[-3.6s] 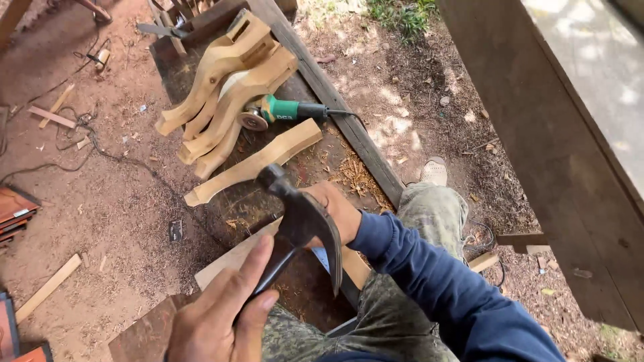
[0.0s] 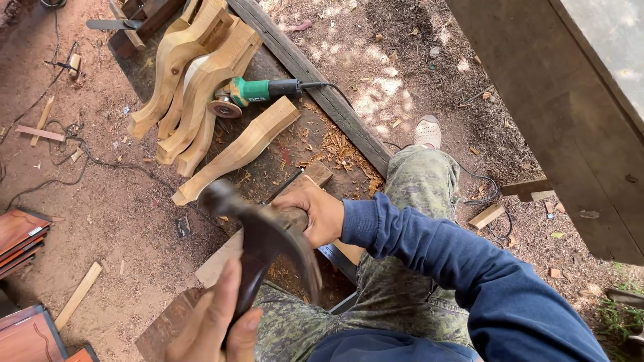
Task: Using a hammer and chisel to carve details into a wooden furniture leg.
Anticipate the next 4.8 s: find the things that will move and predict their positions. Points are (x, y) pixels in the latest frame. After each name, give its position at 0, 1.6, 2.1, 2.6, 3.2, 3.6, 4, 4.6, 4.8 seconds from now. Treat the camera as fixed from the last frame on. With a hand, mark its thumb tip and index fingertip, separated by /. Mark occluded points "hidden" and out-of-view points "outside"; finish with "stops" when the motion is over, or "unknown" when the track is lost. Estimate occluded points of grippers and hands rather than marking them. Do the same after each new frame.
claw hammer: (262, 241) hidden (277, 268) (276, 288) (276, 288) (276, 288) (290, 253) (299, 264) (306, 262)
wide chisel with red collar: (293, 219) (309, 196) (322, 206) (331, 188) (343, 202) (414, 157) (368, 116) (349, 143) (332, 161)
metal try square: (340, 261) (340, 261) (340, 261) (285, 262) (263, 172) stops
right hand: (282, 245)/(271, 226) (292, 220)/(299, 202) (296, 226)/(309, 217) (307, 208)/(317, 198) (316, 215)/(329, 213) (409, 168)/(399, 154) (356, 136)/(352, 118) (394, 148)/(331, 152) (374, 172)/(320, 170)

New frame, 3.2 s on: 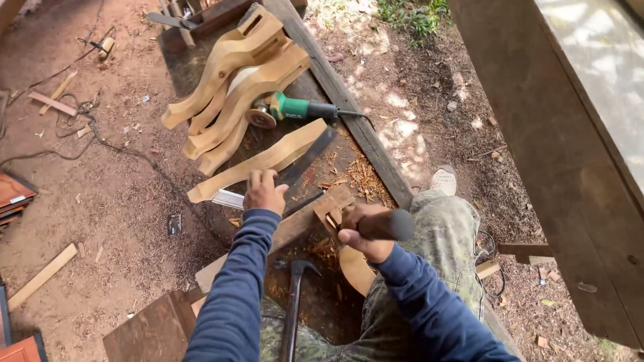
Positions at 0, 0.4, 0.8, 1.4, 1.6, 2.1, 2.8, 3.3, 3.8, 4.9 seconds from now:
claw hammer: (296, 282) (296, 282) (294, 261) (301, 274) (307, 274) (307, 275) (306, 275) (305, 212) (381, 208) (325, 236)
wide chisel with red collar: (370, 223) (460, 196) (433, 148) (400, 169) (378, 182) (359, 196) (356, 201) (352, 209) hidden (359, 202)
left hand: (288, 185)/(274, 176) (322, 249)/(317, 231) (303, 284)/(283, 271) (311, 294)/(293, 284) (314, 291)/(298, 285) (318, 292)/(302, 290) (315, 293)/(300, 287) (294, 255)/(269, 199) (334, 257)/(344, 189) (298, 272)/(290, 205)
right hand: (342, 231)/(353, 231) (457, 205)/(442, 189) (425, 165)/(409, 146) (449, 184)/(378, 174) (423, 202)/(359, 188) (392, 217)/(341, 203) (392, 222)/(340, 209) (348, 209)/(334, 213) (327, 214)/(318, 216) (377, 212)/(340, 217)

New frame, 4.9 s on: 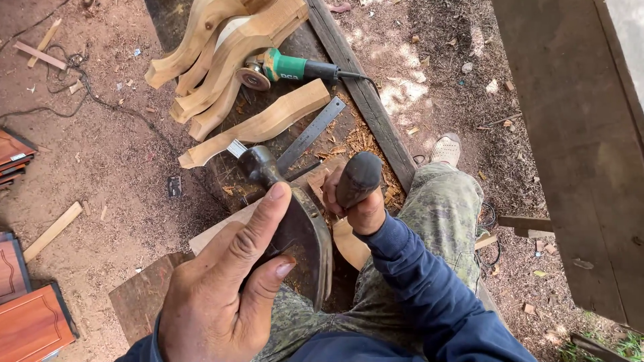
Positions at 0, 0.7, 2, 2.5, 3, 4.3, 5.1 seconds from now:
claw hammer: (297, 231) (328, 216) (332, 240) (297, 254) (356, 236) (308, 251) (321, 250)
wide chisel with red collar: (355, 183) (359, 191) hidden (365, 207) hidden (361, 199) (363, 206)
left hand: (283, 258)/(274, 187) (316, 254)/(322, 177) (315, 273)/(325, 209) (280, 286)/(271, 211) (337, 275)/(361, 203) (297, 281)/(292, 210) (308, 290)/(305, 212)
right hand: (374, 195)/(336, 198) (346, 201)/(331, 192) (328, 187)/(322, 182) (371, 206)/(345, 217) (324, 207)/(326, 200) (384, 205)/(343, 210) (340, 214)/(333, 210)

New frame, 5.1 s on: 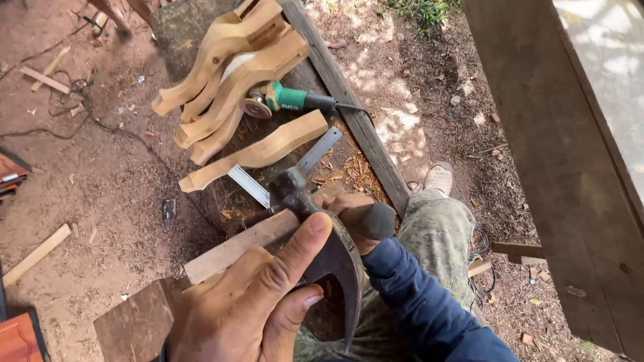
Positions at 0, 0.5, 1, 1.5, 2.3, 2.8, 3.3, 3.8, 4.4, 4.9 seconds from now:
claw hammer: (330, 256) (342, 255) (354, 255) (378, 239) (328, 262) (287, 280) (306, 277) (315, 274) (316, 282) (313, 281)
wide chisel with red collar: (364, 221) (369, 219) (373, 214) (346, 216) (340, 221) (377, 222) (353, 177) (364, 153) stops
narrow chisel with round-ended handle: (259, 217) (259, 217) (259, 217) (259, 217) (259, 217) (259, 217) (259, 217) (259, 217) (222, 201) (289, 117)
left hand: (317, 295)/(317, 220) (327, 289)/(329, 216) (336, 293)/(345, 219) (363, 285)/(387, 218) (319, 285)/(315, 224) (288, 300)/(271, 268) (309, 297)/(295, 265) (319, 291)/(305, 262) (321, 295)/(307, 266) (317, 295)/(301, 263)
right hand: (342, 229)/(335, 225) (348, 225)/(337, 225) (378, 229)/(338, 219) (342, 218)/(324, 209) (328, 225)/(326, 217) (375, 225)/(371, 220) (372, 220)/(362, 221) (327, 232)/(313, 224) (258, 231)/(252, 212) (346, 184)/(323, 181)

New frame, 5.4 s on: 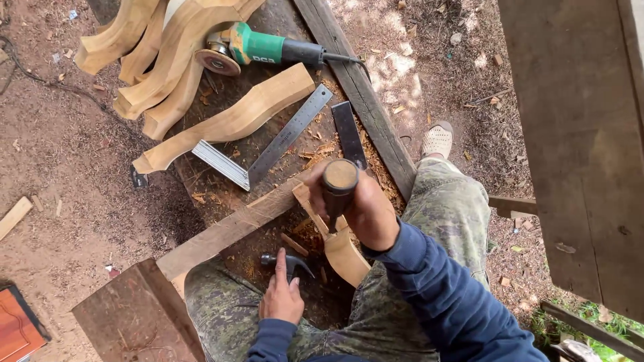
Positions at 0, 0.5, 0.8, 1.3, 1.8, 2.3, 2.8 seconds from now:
claw hammer: (290, 264) (290, 265) (289, 266) (288, 266) (286, 269) (276, 269) (341, 270)
narrow chisel with round-ended handle: (337, 193) (382, 208) (382, 207) (384, 216) (391, 216) (366, 238) (323, 240)
left hand: (294, 282)/(277, 247) (294, 282)/(277, 248) (294, 282)/(276, 248) (293, 279)/(273, 247) (291, 295)/(270, 265) (273, 312)/(252, 266) (324, 323)/(319, 264)
right hand: (365, 189)/(319, 188) (353, 219)/(359, 213) (354, 210)/(362, 207) (356, 212)/(363, 211) (372, 206)/(376, 204) (336, 226)/(347, 224) (324, 230)/(331, 228)

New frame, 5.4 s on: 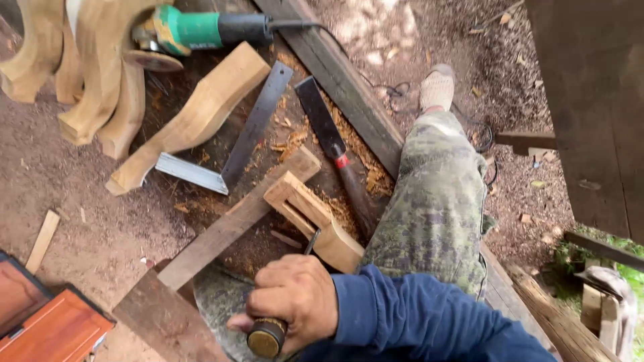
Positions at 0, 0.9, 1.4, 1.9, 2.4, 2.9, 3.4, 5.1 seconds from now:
claw hammer: hidden hidden hidden (281, 325) (298, 306) (282, 284) (289, 258) (287, 276)
narrow chisel with round-ended handle: (280, 307) (293, 288) (289, 286) (296, 293) (289, 265) (282, 239) (327, 278) (361, 278)
right hand: (237, 335)/(274, 319) (254, 324)/(278, 308) (255, 316)/(281, 301) (267, 320)/(286, 301) (291, 309)/(299, 284) (252, 252)/(279, 242) (316, 303)/(316, 299) (354, 311)/(369, 306)

